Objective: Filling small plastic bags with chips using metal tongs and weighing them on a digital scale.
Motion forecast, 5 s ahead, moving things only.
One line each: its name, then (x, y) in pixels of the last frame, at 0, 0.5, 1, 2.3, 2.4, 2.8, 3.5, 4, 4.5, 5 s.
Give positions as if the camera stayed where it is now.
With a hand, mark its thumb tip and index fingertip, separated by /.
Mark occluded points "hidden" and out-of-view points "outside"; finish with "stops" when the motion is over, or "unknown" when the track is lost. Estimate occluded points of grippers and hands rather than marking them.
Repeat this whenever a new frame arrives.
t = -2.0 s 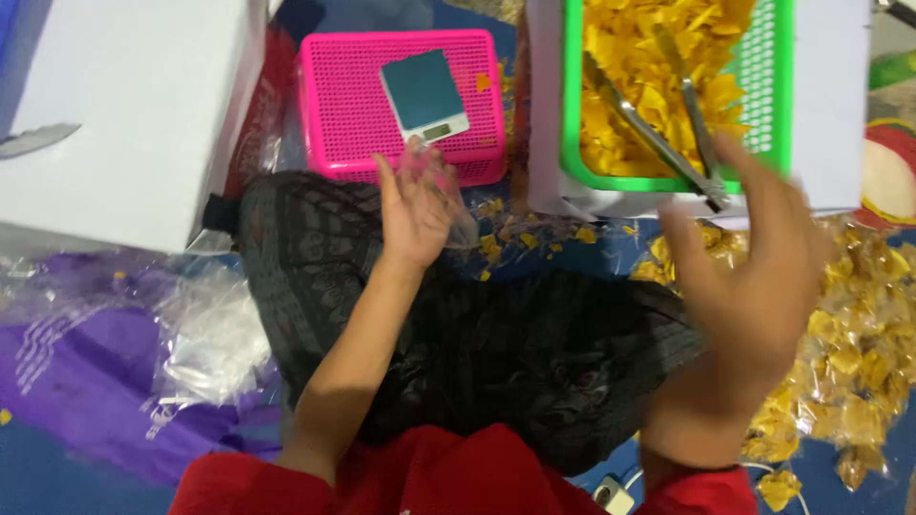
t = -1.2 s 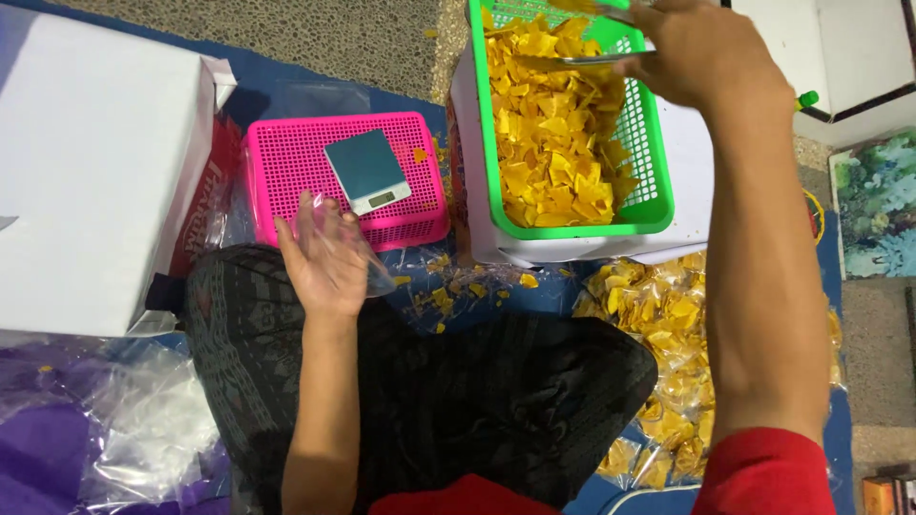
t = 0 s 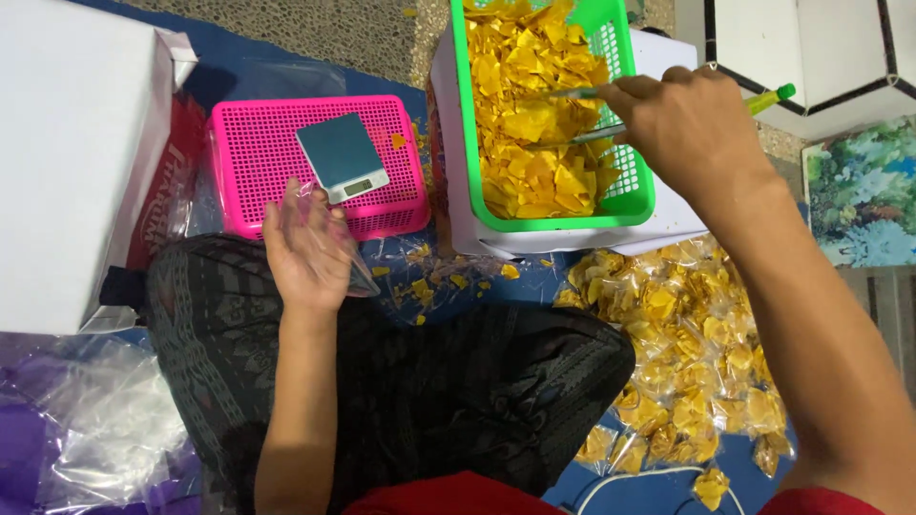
metal tongs: (590, 116) (615, 106) (857, 51) (769, 92) (765, 100) (744, 122) (766, 99) (819, 109) (639, 126) (573, 96)
small clear plastic bag: (326, 240) (347, 211) (579, 82) (582, 103) (583, 105) (577, 126) (600, 139) (606, 150) (391, 208) (340, 206)
left hand: (272, 204)/(295, 184) (262, 184)/(312, 176) (525, 42)/(573, 62) (508, 72)/(553, 77) (511, 73)/(545, 83) (520, 74)/(555, 85) (574, 122)/(575, 117) (578, 171)/(572, 159) (348, 203)/(396, 180) (292, 201)/(331, 181)
right hand: (622, 132)/(610, 91) (647, 131)/(644, 90) (893, 99)/(913, 33) (809, 138)/(820, 74) (805, 146)/(815, 77) (793, 162)/(782, 88) (801, 159)/(838, 66) (838, 179)/(899, 64) (655, 169)/(662, 102) (591, 140)/(586, 80)

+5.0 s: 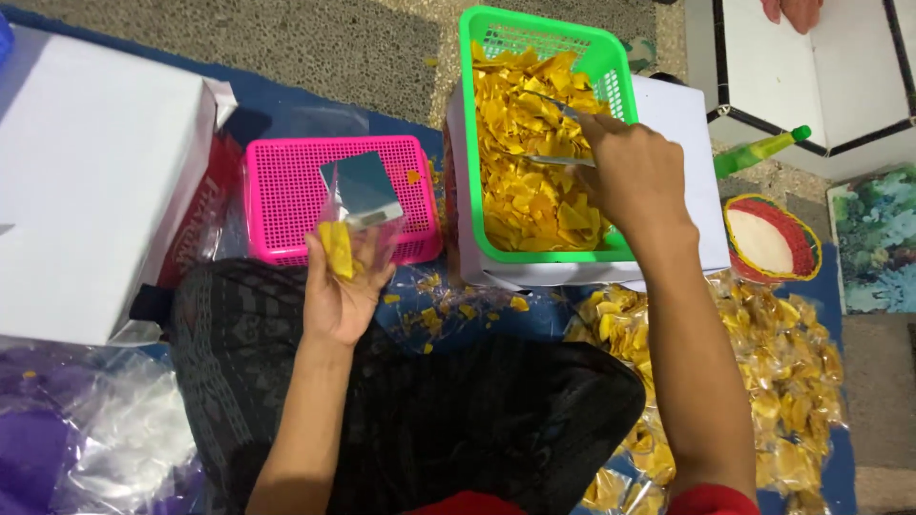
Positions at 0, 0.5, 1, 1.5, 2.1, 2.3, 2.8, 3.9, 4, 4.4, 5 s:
metal tongs: (572, 137) (553, 131) (743, 69) (809, 100) (809, 78) (697, 141) (558, 131) (622, 145) (621, 146) (551, 154) (771, 38)
small clear plastic bag: (351, 236) (371, 247) (548, 132) (572, 127) (555, 122) (480, 135) (376, 204) (341, 186) (345, 183) (354, 177) (522, 106)
left hand: (306, 231)/(343, 212) (322, 246)/(348, 228) (486, 127)/(515, 104) (524, 120)/(551, 101) (494, 125)/(521, 101) (415, 142)/(432, 114) (328, 203)/(352, 177) (311, 187)/(334, 179) (309, 183)/(332, 175) (298, 179)/(339, 156) (489, 101)/(499, 82)
right hand: (590, 178)/(583, 123) (566, 163)/(565, 128) (774, 120)/(786, 89) (889, 153)/(888, 106) (873, 134)/(884, 75) (721, 181)/(730, 132) (602, 138)/(580, 121) (651, 176)/(648, 143) (649, 179)/(646, 145) (576, 188)/(570, 151) (814, 114)/(810, 77)

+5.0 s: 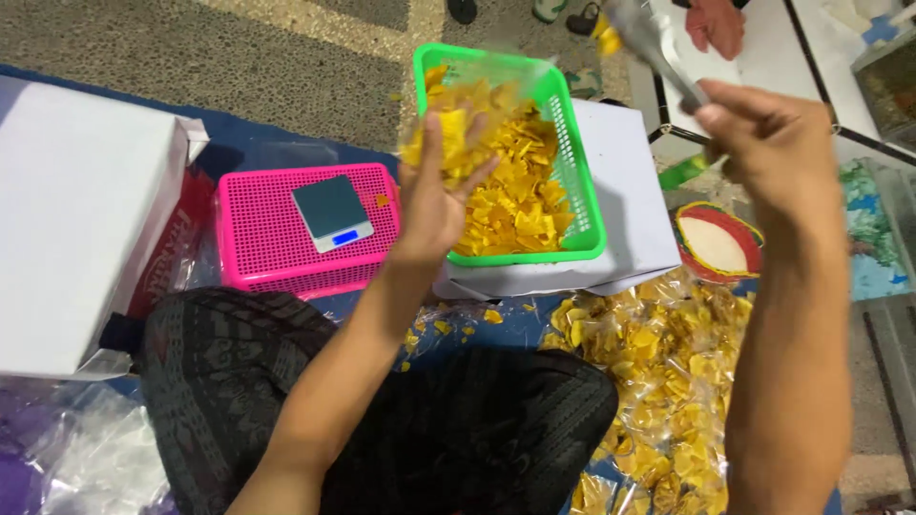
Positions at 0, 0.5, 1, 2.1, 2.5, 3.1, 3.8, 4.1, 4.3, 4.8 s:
metal tongs: (664, 60) (699, 65) (678, 83) (504, 161) (533, 149) (713, 96) (702, 83) (626, 140) (519, 167) (504, 149)
small clear plastic bag: (465, 126) (532, 130) (532, 117) (324, 199) (308, 217) (504, 140) (516, 134) (447, 128) (363, 171) (291, 245)
left hand: (434, 123)/(443, 107) (492, 126)/(517, 113) (499, 110)/(522, 97) (277, 195)/(303, 177) (281, 221)/(293, 198) (488, 159)/(468, 122) (497, 135)/(494, 115) (413, 127)/(425, 92) (325, 178)/(340, 127) (239, 242)/(275, 211)
right hand: (706, 119)/(700, 90) (731, 129)/(732, 93) (713, 147)/(717, 108) (519, 189)/(523, 163) (557, 176)/(560, 152) (766, 152)/(769, 107) (751, 122)/(758, 59) (642, 181)/(648, 120) (528, 202)/(528, 153) (522, 177)/(520, 153)

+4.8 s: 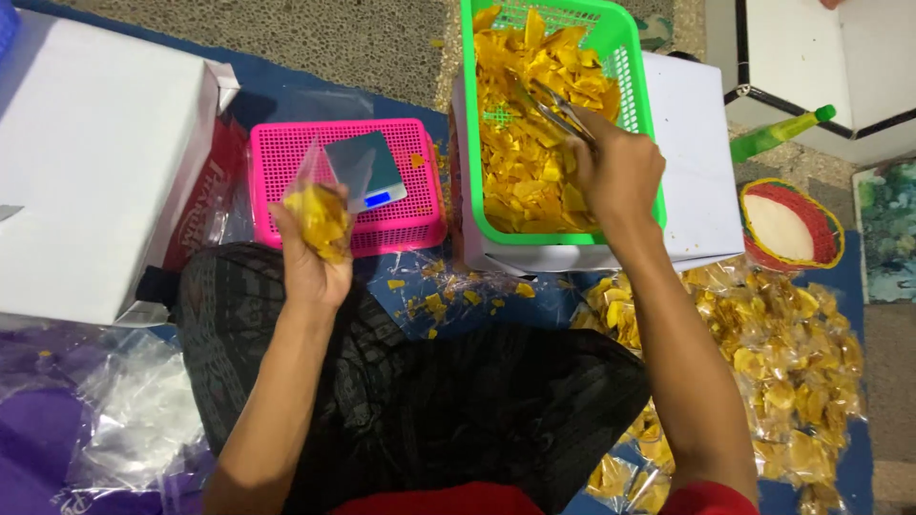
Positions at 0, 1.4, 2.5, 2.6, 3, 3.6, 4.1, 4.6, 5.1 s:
metal tongs: (558, 112) (812, 42) (794, 147) (771, 180) (720, 245) (689, 252) (706, 265) (670, 274) (643, 293)
small clear plastic bag: (321, 207) (600, 76) (520, 134) (523, 153) (518, 201) (510, 212) (510, 224) (505, 229) (488, 242)
left hand: (268, 202)/(306, 170) (562, 48)/(575, 45) (467, 131)/(472, 103) (473, 157)/(480, 118) (521, 205)/(502, 168) (508, 236)/(498, 180) (471, 237)/(505, 201) (483, 257)/(504, 202) (485, 254)/(515, 223)
right hand: (575, 144)/(576, 117) (866, 103)/(883, 45) (852, 216)/(896, 132) (843, 243)/(866, 153) (757, 297)/(748, 197) (728, 292)/(716, 217) (751, 293)/(738, 225) (710, 308)/(705, 241) (680, 324)/(663, 260)

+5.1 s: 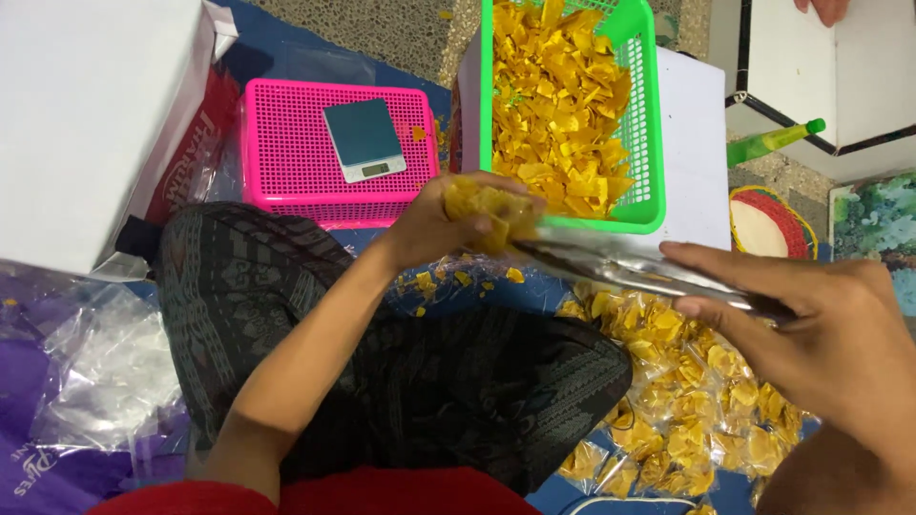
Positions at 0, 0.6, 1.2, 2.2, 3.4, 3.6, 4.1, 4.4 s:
metal tongs: (651, 275) (675, 240) (630, 178) (668, 183) (656, 209) (647, 201) (640, 201) (639, 195)
small clear plastic bag: (498, 215) (369, 187) (329, 202) (341, 243) (331, 162) (319, 179) (364, 170) (365, 175)
left hand: (496, 226)/(525, 199) (327, 172)/(387, 159) (288, 231)/(348, 165) (353, 272)/(348, 231) (361, 189)/(345, 155) (351, 203)/(323, 159) (380, 203)/(377, 167) (381, 206)/(371, 157)
right hand: (684, 307)/(674, 244) (710, 288)/(721, 215) (640, 215)/(657, 159) (689, 210)/(695, 173) (695, 229)/(683, 208) (689, 220)/(673, 203) (675, 223)/(664, 201) (685, 212)/(666, 201)

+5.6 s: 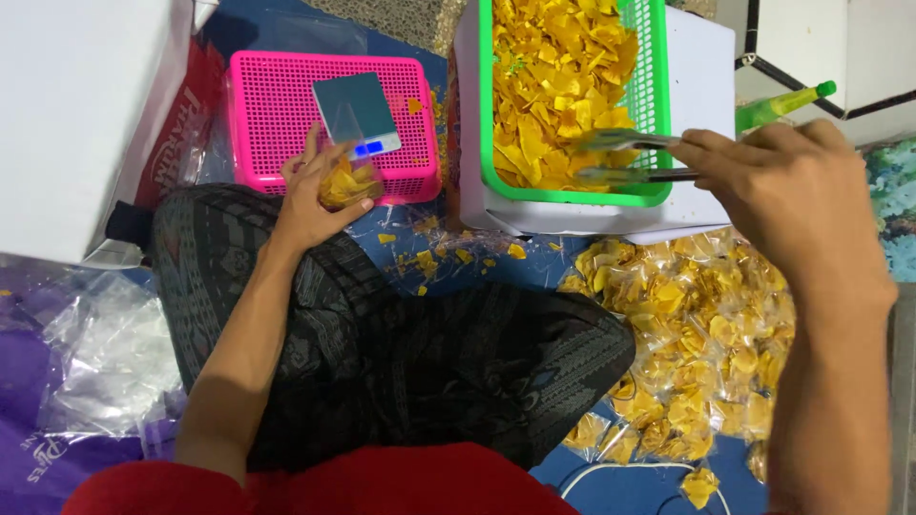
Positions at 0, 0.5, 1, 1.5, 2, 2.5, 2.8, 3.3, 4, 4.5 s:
metal tongs: (641, 157) (624, 162) (607, 146) (625, 153) (601, 161) (610, 178) (666, 165) (685, 163) (647, 173) (693, 152)
small clear plastic bag: (346, 172) (349, 164) (357, 153) (351, 161) (400, 163) (389, 182) (441, 187) (407, 162) (375, 187) (393, 187)
left hand: (374, 206)/(360, 143) (372, 193)/(358, 138) (383, 183)/(365, 125) (378, 185)/(367, 163) (431, 214)/(409, 155) (413, 221)/(376, 182) (433, 237)/(425, 182) (389, 184)/(381, 139) (360, 204)/(353, 172) (372, 202)/(371, 168)
right hand: (710, 162)/(677, 141) (694, 178)/(652, 161) (670, 174)/(639, 148) (661, 178)/(659, 144) (641, 178)/(640, 171) (631, 198)/(633, 187) (702, 200)/(702, 176) (700, 186)/(718, 146) (658, 190)/(671, 163) (749, 206)/(745, 182)

